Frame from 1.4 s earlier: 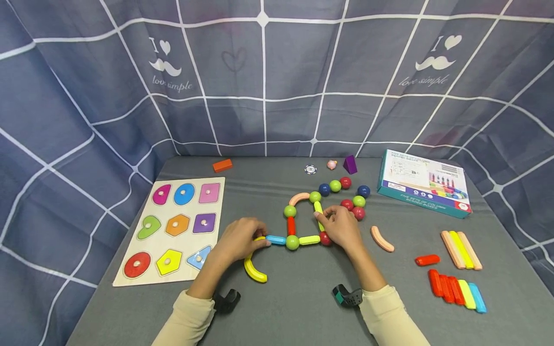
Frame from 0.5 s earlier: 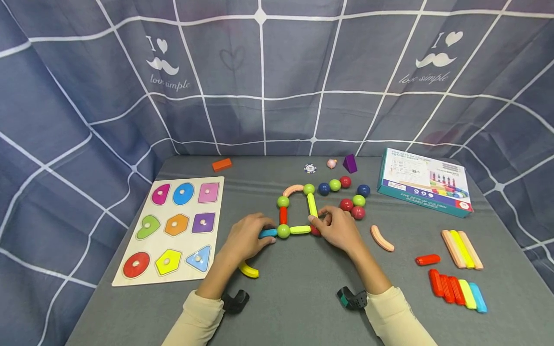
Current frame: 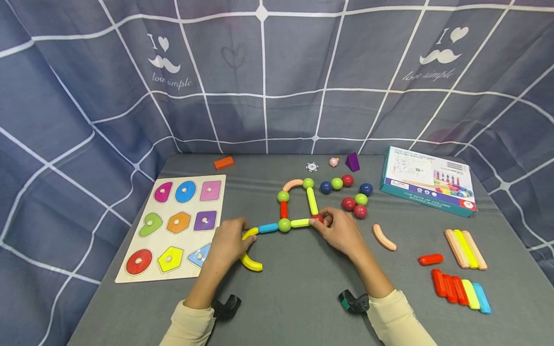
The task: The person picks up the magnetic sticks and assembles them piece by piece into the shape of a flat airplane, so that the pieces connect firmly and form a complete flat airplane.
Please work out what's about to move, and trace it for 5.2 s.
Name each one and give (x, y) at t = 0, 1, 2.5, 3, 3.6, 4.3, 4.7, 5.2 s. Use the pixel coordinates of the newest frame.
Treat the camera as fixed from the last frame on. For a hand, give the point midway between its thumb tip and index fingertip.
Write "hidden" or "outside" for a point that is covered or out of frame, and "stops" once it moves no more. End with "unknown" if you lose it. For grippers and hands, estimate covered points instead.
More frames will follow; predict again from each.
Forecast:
short red magnetic stick: (431, 259) (429, 259) (285, 255) (279, 253) stops
red magnetic ball: (360, 211) (360, 211) (360, 211) (360, 211) (360, 211) (357, 214) (312, 242) (293, 249)
left hand: (249, 236) (258, 267) (271, 268) (264, 264) (267, 263) (272, 261) stops
right hand: (314, 221) (432, 257) (283, 259) (282, 255) (294, 249) (353, 216) (309, 244) (287, 252)

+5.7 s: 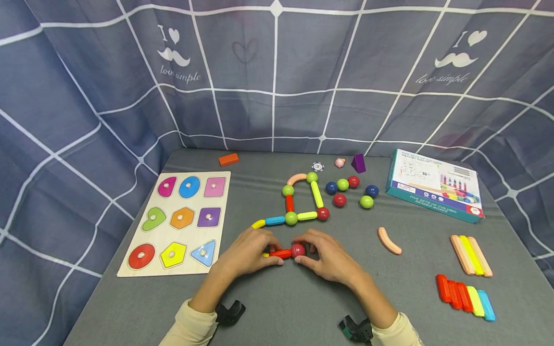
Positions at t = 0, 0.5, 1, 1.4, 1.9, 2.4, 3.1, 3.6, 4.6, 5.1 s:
short red magnetic stick: (443, 287) (443, 287) (443, 287) (443, 287) (443, 287) (379, 259) (315, 250) stops
red magnetic ball: (339, 200) (339, 200) (339, 200) (339, 200) (339, 200) (339, 200) (339, 200) (339, 200) (334, 241) (332, 254)
left hand: (280, 260) (284, 259) (297, 257) stops
right hand: (293, 253) (369, 228) (445, 243) (442, 276) (435, 279) (379, 254) (317, 253) (333, 223) (334, 245) (330, 259)

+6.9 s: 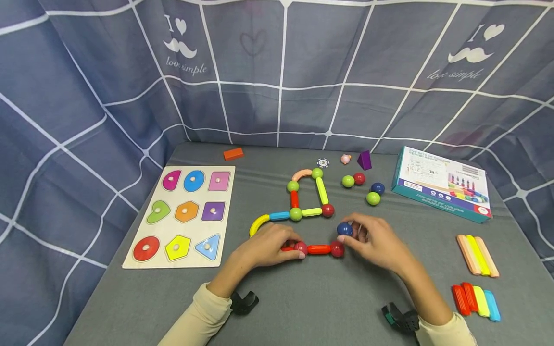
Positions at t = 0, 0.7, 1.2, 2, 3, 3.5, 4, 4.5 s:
short red magnetic stick: (319, 250) (319, 250) (319, 250) (319, 250) (320, 248) (318, 238) (316, 239) hidden
red magnetic ball: (338, 249) (338, 249) (338, 249) (338, 249) (338, 249) (334, 235) stops
dark blue magnetic ball: (345, 230) (351, 289) (356, 292) stops
long peach magnetic stick: (468, 255) (468, 255) (466, 254) (464, 254) (350, 257) (345, 260) stops
left hand: (302, 253) (302, 254) (302, 254) (302, 254) (326, 252) (322, 241) (323, 239) (338, 253)
right hand: (340, 234) (348, 293) (439, 250) (469, 264) (348, 267) (343, 271) stops

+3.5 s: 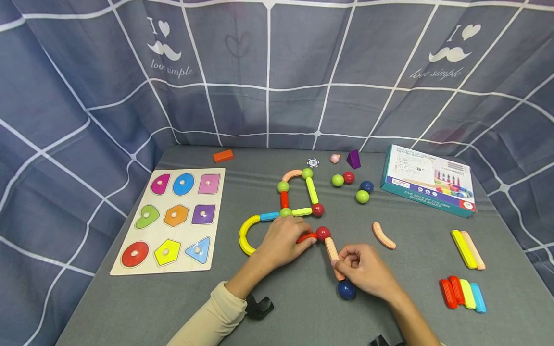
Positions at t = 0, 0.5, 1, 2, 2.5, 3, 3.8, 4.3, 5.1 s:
short red magnetic stick: (307, 237) (306, 238) hidden hidden hidden (313, 242) (311, 250) stops
red magnetic ball: (323, 234) (323, 236) (324, 235) (323, 237) (323, 237) (323, 240) (329, 249) stops
dark blue magnetic ball: (346, 289) (346, 289) (346, 289) (346, 289) (342, 297) (338, 297) (340, 311) stops
long peach magnetic stick: (334, 259) (333, 259) (333, 261) (329, 265) (331, 266) (329, 267) (330, 273) stops
long yellow magnetic stick: (464, 249) (464, 249) (464, 249) (464, 249) (464, 249) (464, 249) (464, 249) (460, 240) (451, 239)
left hand: (312, 240) (313, 239) (327, 251) (328, 256) (328, 257) (321, 247) (289, 253) stops
right hand: (333, 270) (333, 270) (332, 273) (344, 298) (340, 305) (337, 305) (359, 274) (458, 243) (441, 241)

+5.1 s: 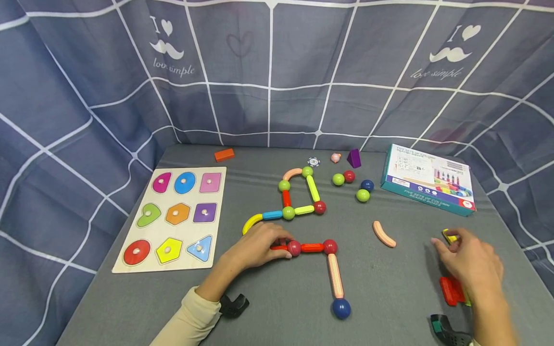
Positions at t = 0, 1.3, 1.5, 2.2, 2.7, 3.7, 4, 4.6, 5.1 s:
curved peach magnetic stick: (383, 235) (315, 290) (313, 291) (315, 307) (321, 321) stops
short blue magnetic stick: (477, 295) (477, 295) (477, 295) (477, 295) (477, 295) (477, 295) (477, 295) (462, 273) (449, 255)
left hand: (292, 252) (301, 260) (305, 272) (305, 309) (307, 329) (291, 251) stops
right hand: (441, 239) (321, 301) (318, 303) (335, 276) (334, 279) (359, 226) (403, 214) unknown

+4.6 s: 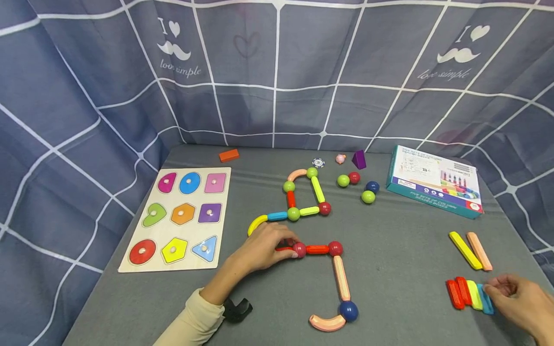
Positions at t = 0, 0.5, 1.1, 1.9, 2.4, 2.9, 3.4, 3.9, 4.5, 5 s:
short blue magnetic stick: (471, 277) (458, 258) (307, 270) (299, 268) stops
green magnetic ball: (368, 197) (368, 197) (368, 197) (368, 197) (367, 196) (342, 226) (302, 289) stops

